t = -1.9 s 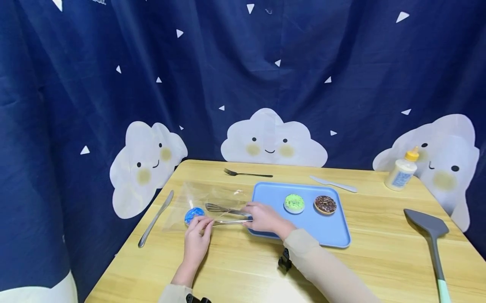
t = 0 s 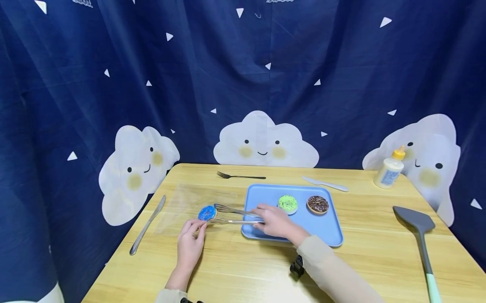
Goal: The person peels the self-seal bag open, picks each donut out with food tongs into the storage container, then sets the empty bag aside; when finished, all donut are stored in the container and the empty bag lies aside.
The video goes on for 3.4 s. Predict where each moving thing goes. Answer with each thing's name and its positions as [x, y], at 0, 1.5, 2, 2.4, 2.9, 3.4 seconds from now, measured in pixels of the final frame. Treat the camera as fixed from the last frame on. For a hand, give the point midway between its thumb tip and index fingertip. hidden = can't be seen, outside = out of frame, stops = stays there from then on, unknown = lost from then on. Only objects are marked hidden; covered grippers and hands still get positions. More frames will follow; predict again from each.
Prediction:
metal food tongs: [238, 216] [285, 213] [288, 215] [290, 216] [315, 212] [365, 205]
blue frosted donut: [207, 214] [256, 201] [259, 203] stops
left hand: [204, 225] [205, 218] [205, 216] [209, 219] [206, 218] [199, 216]
right hand: [250, 221] [299, 222] [301, 224] [304, 224] [328, 223] [375, 219]

